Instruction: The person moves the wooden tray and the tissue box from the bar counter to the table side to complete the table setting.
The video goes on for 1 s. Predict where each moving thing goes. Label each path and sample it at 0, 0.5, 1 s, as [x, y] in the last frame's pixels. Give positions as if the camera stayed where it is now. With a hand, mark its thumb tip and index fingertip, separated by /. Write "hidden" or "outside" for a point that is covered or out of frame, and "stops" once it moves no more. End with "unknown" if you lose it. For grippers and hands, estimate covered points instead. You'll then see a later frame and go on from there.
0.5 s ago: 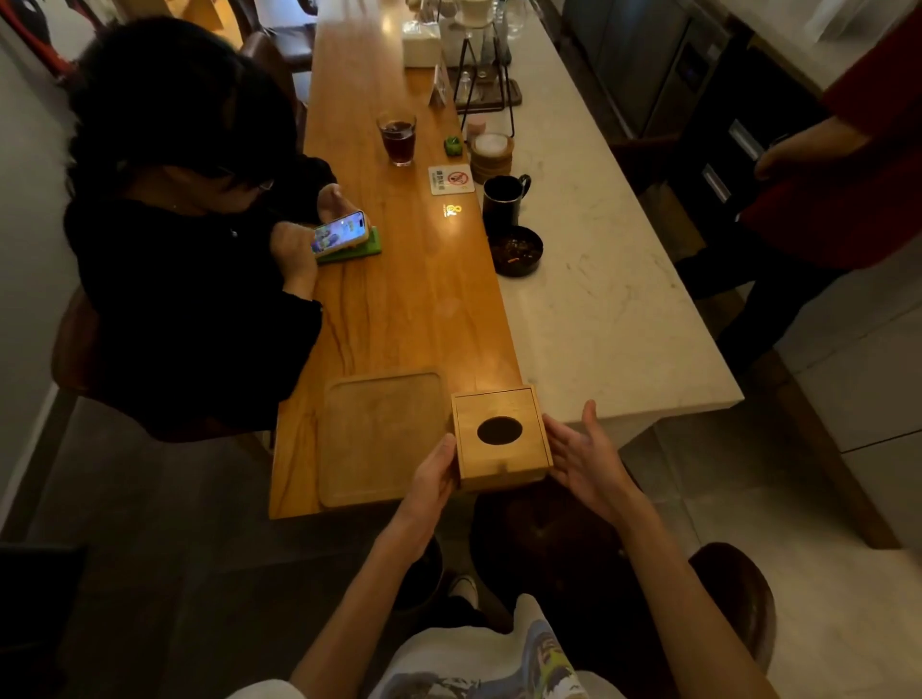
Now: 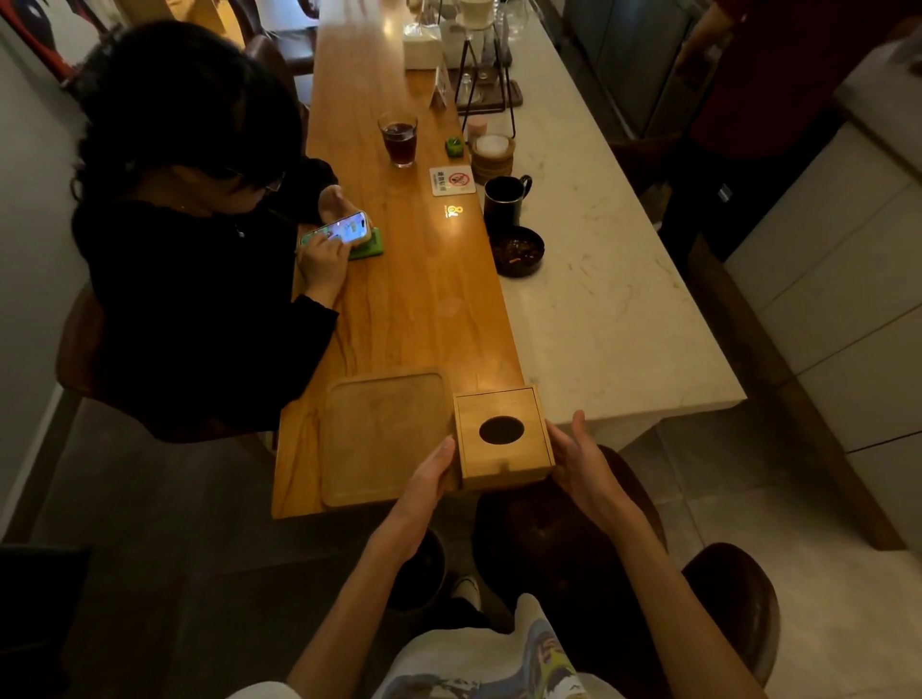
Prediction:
left hand: [382, 351]/[402, 338] [485, 457]/[461, 405] [480, 480]/[466, 418]
right hand: [575, 414]/[537, 421] [523, 446]/[545, 398] [517, 454]/[548, 399]

